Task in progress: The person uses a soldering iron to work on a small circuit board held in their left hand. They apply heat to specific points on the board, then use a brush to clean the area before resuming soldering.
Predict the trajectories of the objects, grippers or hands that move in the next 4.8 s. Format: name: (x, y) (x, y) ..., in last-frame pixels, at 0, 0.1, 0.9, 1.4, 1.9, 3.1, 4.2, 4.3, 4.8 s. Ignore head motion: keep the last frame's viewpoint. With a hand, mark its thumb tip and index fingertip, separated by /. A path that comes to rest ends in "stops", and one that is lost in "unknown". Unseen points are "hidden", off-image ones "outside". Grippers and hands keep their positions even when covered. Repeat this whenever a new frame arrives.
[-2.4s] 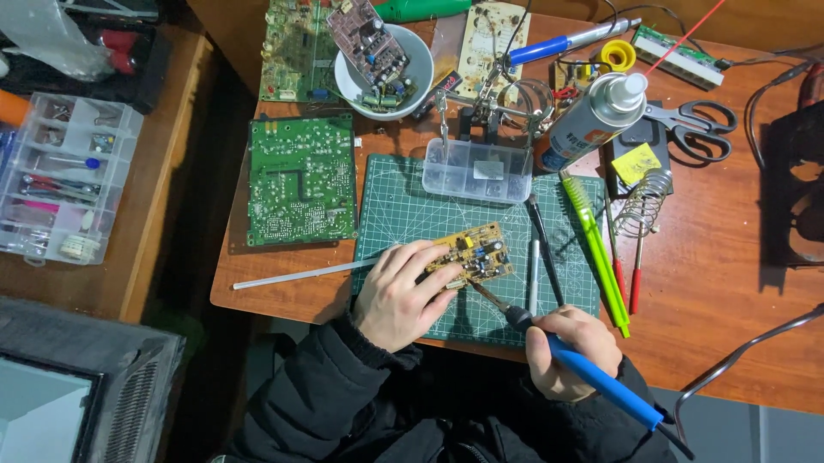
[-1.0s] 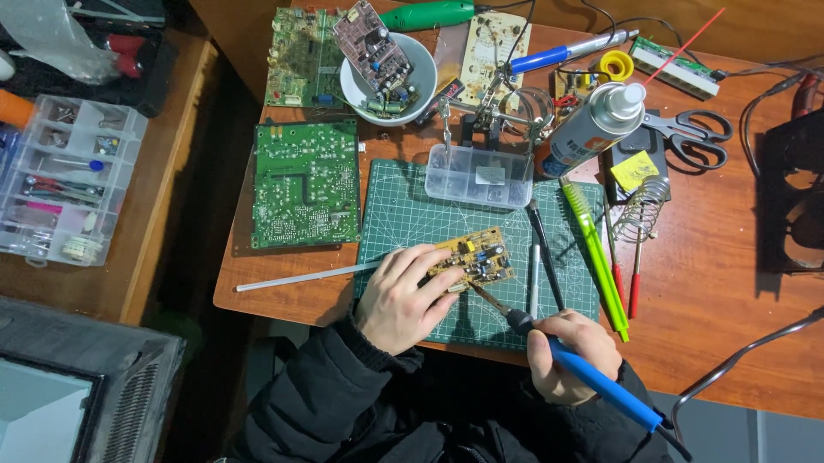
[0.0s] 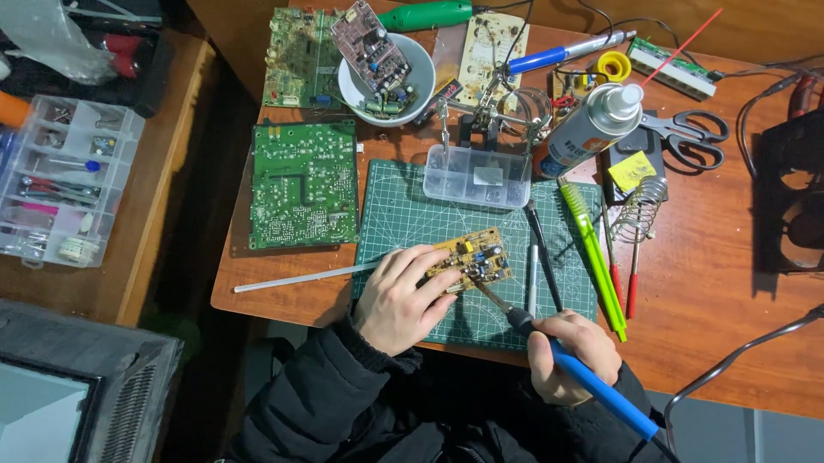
left hand: (453, 289)/(455, 273) (452, 289)/(454, 273) (453, 291)/(455, 267) (456, 291)/(453, 263) stops

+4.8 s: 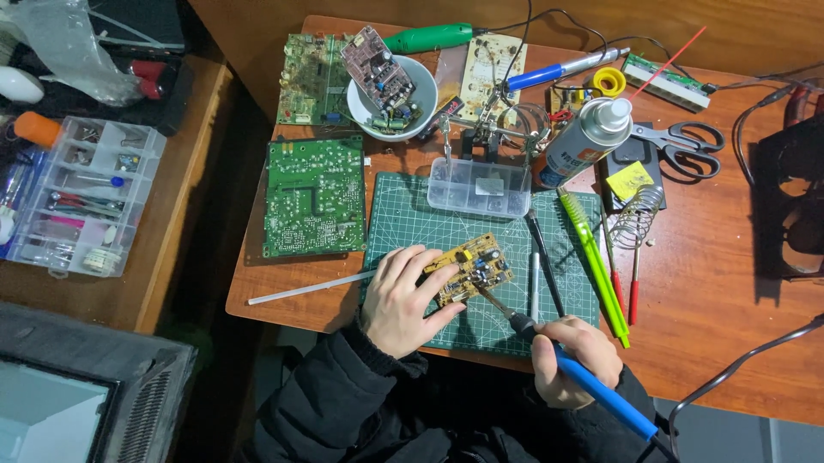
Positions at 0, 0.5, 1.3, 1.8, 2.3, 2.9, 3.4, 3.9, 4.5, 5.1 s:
right hand: (540, 336)/(540, 330) (540, 336)/(541, 330) (540, 334)/(540, 332) (534, 334)/(537, 331) (533, 334)/(534, 330) (532, 335)/(533, 331) (526, 330)/(528, 326) (523, 330)/(525, 328) (539, 338)/(537, 330) (544, 337)/(540, 330)

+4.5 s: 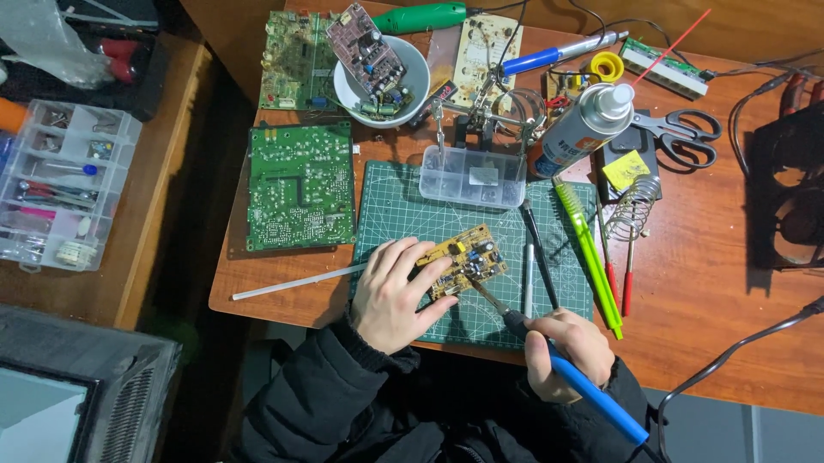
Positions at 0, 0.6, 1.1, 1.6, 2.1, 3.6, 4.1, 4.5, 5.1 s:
blue-handled soldering iron with black collar: (558, 363) (561, 365) (566, 365) (565, 366) (571, 372) (575, 378) (555, 370) stops
right hand: (534, 333)/(532, 325) (539, 332)/(535, 325) (547, 334)/(543, 322) (546, 334)/(541, 324) (555, 341)/(549, 336) (550, 342)/(546, 342) (530, 338)/(528, 339) stops

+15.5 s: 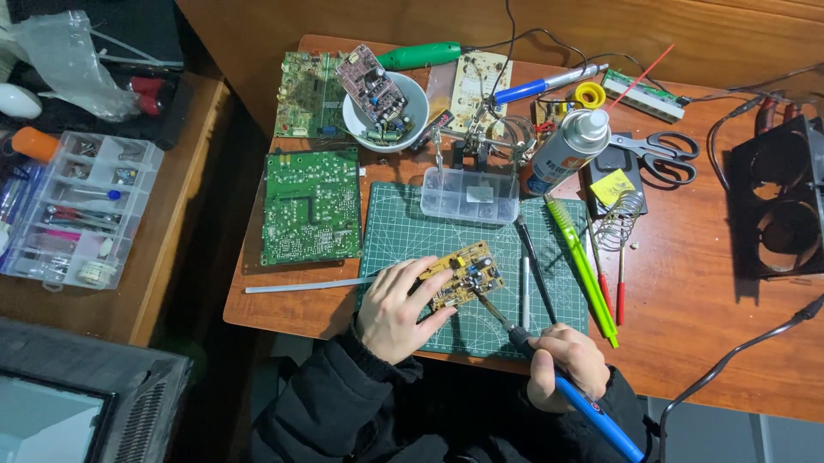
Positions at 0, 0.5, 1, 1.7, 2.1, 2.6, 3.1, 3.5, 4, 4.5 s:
right hand: (540, 347)/(534, 346) (537, 345)/(530, 342) (534, 345)/(530, 342) (529, 343)/(527, 342) (528, 343)/(525, 342) stops

